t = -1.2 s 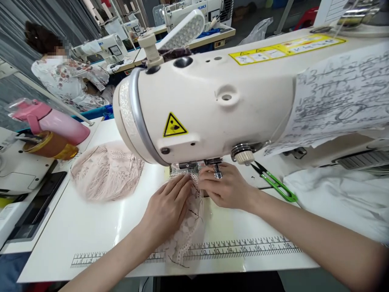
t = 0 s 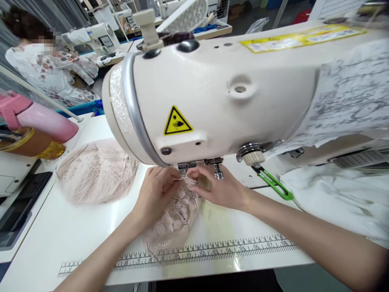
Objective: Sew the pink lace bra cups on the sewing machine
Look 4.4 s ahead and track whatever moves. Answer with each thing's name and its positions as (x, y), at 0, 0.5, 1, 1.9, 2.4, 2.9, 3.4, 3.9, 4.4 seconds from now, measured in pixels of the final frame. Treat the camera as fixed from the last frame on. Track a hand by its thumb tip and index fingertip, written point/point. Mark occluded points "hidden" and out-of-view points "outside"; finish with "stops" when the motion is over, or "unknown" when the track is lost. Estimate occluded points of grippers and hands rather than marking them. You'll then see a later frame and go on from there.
pink lace bra cup: (174, 215) (173, 212) (172, 200) (172, 190) (172, 188) (169, 185) (168, 185) (176, 182) (174, 182)
left hand: (177, 179)/(178, 179) (173, 177)/(173, 172) (191, 195)/(196, 179) (185, 185)/(191, 170) (185, 184)/(191, 169) (172, 230)/(176, 206) (142, 208)/(148, 200) (171, 184)/(176, 192) (181, 188)/(193, 173)
right hand: (191, 185)/(188, 175) (200, 178)/(193, 180) (196, 184)/(196, 185) (195, 179)/(192, 175) (195, 177)/(192, 174) (202, 182)/(191, 181) (198, 185)/(192, 183) (197, 182)/(190, 179) (202, 179)/(193, 185)

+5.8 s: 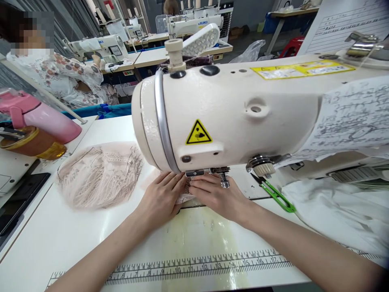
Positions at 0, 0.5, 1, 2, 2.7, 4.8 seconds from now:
left hand: (184, 195)/(190, 176) (185, 196)/(191, 177) (185, 193)/(193, 177) (175, 195)/(181, 197) (176, 201)/(191, 182) (183, 193)/(188, 187)

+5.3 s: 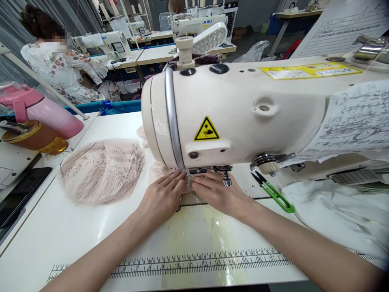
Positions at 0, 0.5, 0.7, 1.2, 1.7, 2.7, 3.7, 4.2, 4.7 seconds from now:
pink lace bra cup: (179, 180) (176, 179) (174, 179) (174, 179) (178, 189) (181, 187) (178, 185) (174, 179) (170, 175)
left hand: (179, 187)/(187, 182) (184, 201)/(178, 205) (184, 201)/(177, 206) (183, 202)/(180, 207) (183, 206)/(192, 179) (184, 202)/(193, 177) (186, 197)/(195, 176) (184, 190)/(189, 186) (183, 187)/(189, 182)
right hand: (201, 183)/(197, 188) (197, 198)/(193, 202) (190, 204)/(190, 205) (193, 202)/(191, 207) (194, 202)/(189, 205) (198, 196)/(194, 201) (209, 184)/(200, 187) (198, 189)/(192, 192) (204, 184)/(193, 187)

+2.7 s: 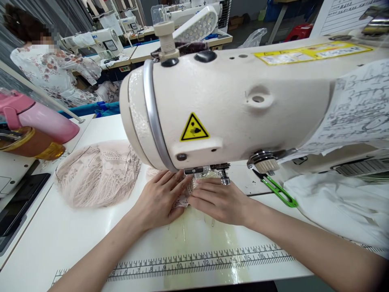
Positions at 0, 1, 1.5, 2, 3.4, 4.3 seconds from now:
pink lace bra cup: (179, 187) (177, 185) (171, 179) (167, 175) (162, 172) (159, 169)
left hand: (184, 201)/(191, 175) (186, 197)/(193, 174) (182, 190)/(188, 185) (181, 187)/(188, 181) (185, 189)/(191, 177) (188, 186)/(188, 173)
right hand: (197, 195)/(193, 200) (209, 182)/(199, 186) (197, 187)/(190, 191) (203, 182)/(192, 186) unknown

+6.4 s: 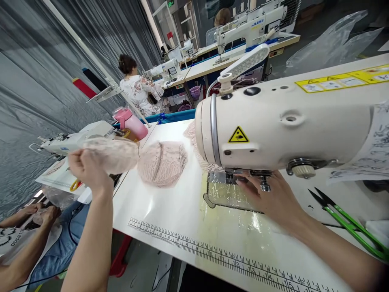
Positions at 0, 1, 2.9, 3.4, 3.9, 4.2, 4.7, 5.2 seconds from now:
pink lace bra cup: (112, 155) (222, 217) (215, 207) (215, 208) (215, 203) (213, 200) (216, 192) (215, 189)
left hand: (96, 149)/(107, 145) (231, 210)/(234, 197) (226, 194)/(232, 179) (226, 193)/(232, 179) (225, 191)/(233, 180) (213, 242)/(217, 236) (221, 218)/(223, 207) (225, 198)/(225, 204)

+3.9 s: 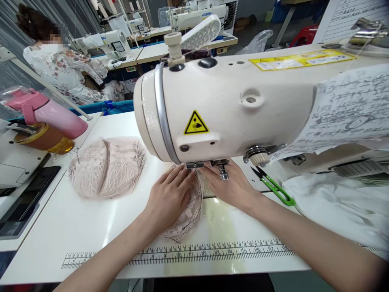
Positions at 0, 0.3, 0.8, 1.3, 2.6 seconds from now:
pink lace bra cup: (179, 203) (176, 199) (178, 190) (179, 188) (180, 186)
left hand: (188, 185)/(196, 172) (180, 245)/(184, 236) (185, 219)/(187, 205) (189, 193)/(189, 199) (186, 197)/(195, 186)
right hand: (212, 173)/(198, 171) (209, 186)/(200, 191) (207, 190)/(202, 192) (203, 191)/(199, 197) (204, 183)/(197, 183)

